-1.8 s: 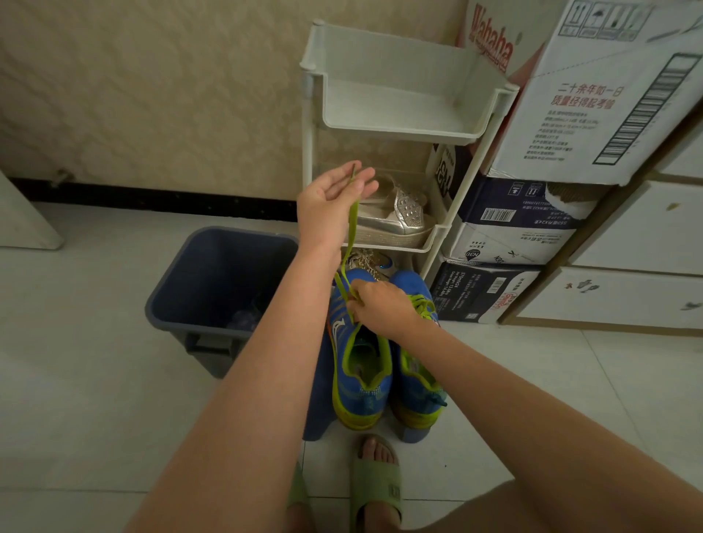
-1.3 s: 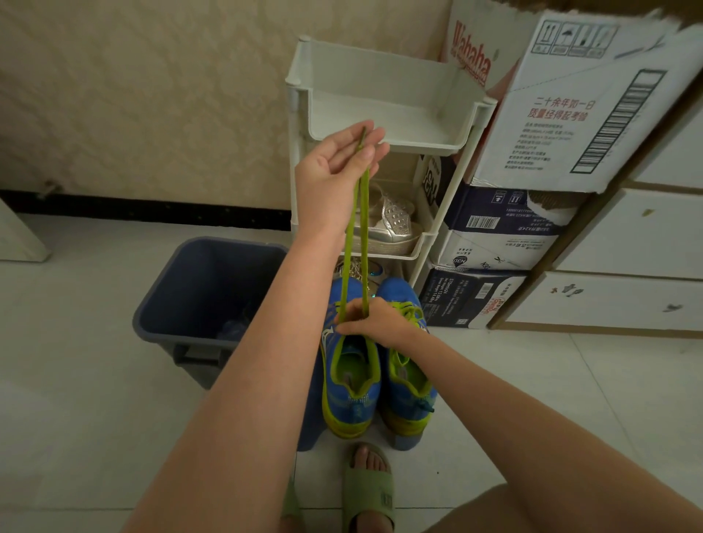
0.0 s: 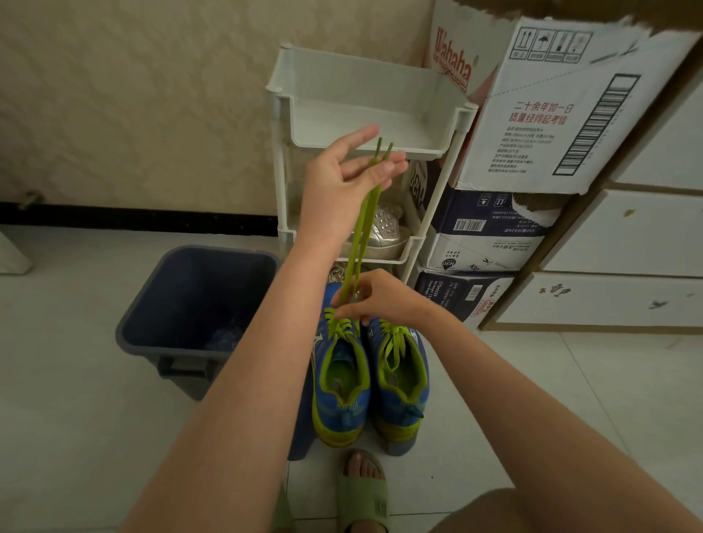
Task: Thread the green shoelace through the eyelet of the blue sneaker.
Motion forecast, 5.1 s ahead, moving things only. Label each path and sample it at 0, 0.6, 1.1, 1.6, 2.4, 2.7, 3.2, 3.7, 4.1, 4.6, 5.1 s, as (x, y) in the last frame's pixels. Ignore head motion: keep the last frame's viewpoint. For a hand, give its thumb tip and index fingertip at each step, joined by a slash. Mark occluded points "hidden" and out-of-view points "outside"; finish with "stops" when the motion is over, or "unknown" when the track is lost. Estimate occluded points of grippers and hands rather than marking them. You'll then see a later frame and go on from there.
green shoelace: (358, 247) (358, 262) (350, 293) (347, 308) (339, 311) (345, 322) (351, 317) (343, 317) (346, 317) (339, 328) (340, 326)
left hand: (385, 168)/(371, 134) (343, 205)/(346, 216) (337, 323)/(339, 338) (348, 308)/(355, 322) (346, 309)/(350, 315) (346, 331)/(347, 318) (346, 316)/(353, 312) (348, 323)/(342, 316) (345, 324)/(340, 313) (312, 337)/(309, 344) (326, 347)/(327, 338)
right hand: (334, 311)/(338, 307) (349, 265)/(341, 274) (359, 258)/(376, 281) (336, 278)/(338, 287) (344, 312)/(357, 320) (356, 328)/(347, 335) (358, 326)/(341, 315) (359, 301)/(357, 300) (379, 298)/(354, 289) (368, 327)/(366, 325) (360, 335)/(365, 332)

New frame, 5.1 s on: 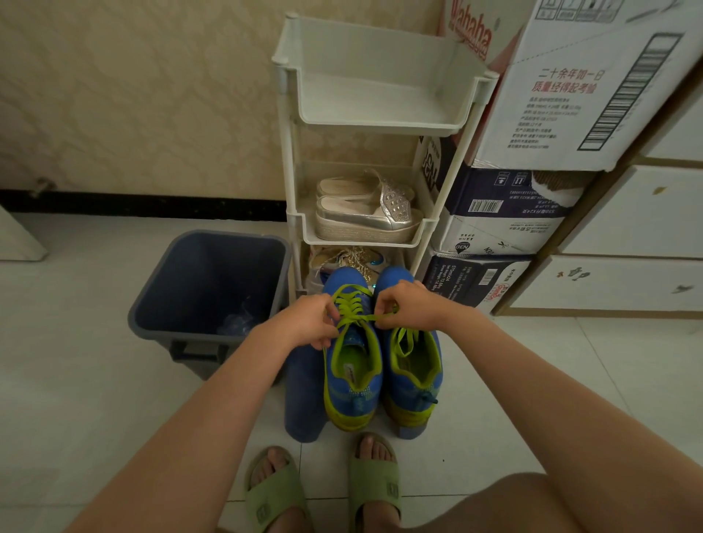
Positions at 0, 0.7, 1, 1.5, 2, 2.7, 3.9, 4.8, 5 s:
left hand: (337, 332)/(338, 322) (343, 270)/(353, 292) (354, 293)/(364, 301) (361, 283)/(369, 299) (351, 284)/(358, 288) (349, 299)/(354, 295) (325, 314)/(324, 314) (343, 310)/(314, 332) (355, 352)/(323, 345)
right hand: (372, 320)/(377, 317) (373, 307)/(376, 300) (361, 301)/(361, 287) (363, 284)/(355, 280) (363, 295)/(366, 290) (354, 310)/(354, 311) (381, 309)/(380, 305) (395, 291)/(400, 287) (416, 338)/(437, 341)

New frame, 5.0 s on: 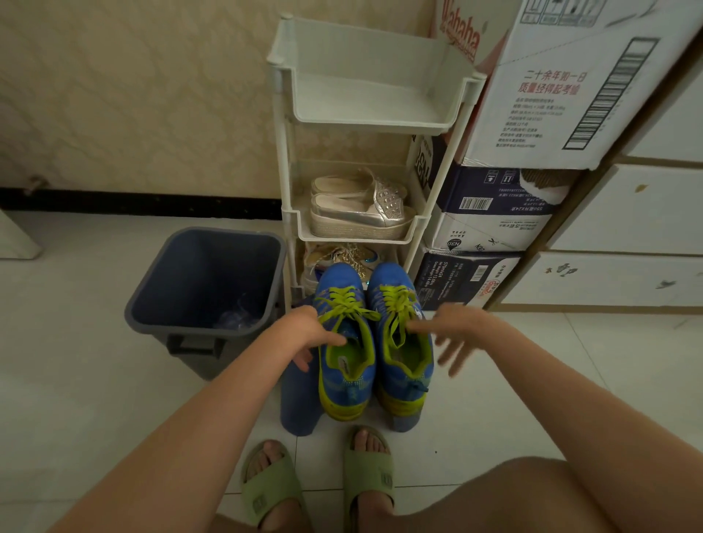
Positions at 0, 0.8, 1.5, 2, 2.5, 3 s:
blue sneaker with green trim: (345, 342) (345, 332) (361, 0) (346, 21) (340, 40) (340, 37)
blue sneaker with green trim: (401, 340) (401, 331) outside (407, 18) (398, 35) (398, 37)
green shoelace: (345, 306) (346, 298) outside outside outside outside
left hand: (348, 344)/(317, 338) (339, 350)/(330, 347) (351, 29)/(333, 31) (326, 22)/(313, 2) (315, 41)/(311, 21) (328, 25)/(317, 30)
right hand: (408, 330)/(429, 333) (422, 353)/(415, 348) (493, 59)/(471, 64) (432, 51)/(428, 44) (407, 90)/(415, 87) (424, 60)/(423, 64)

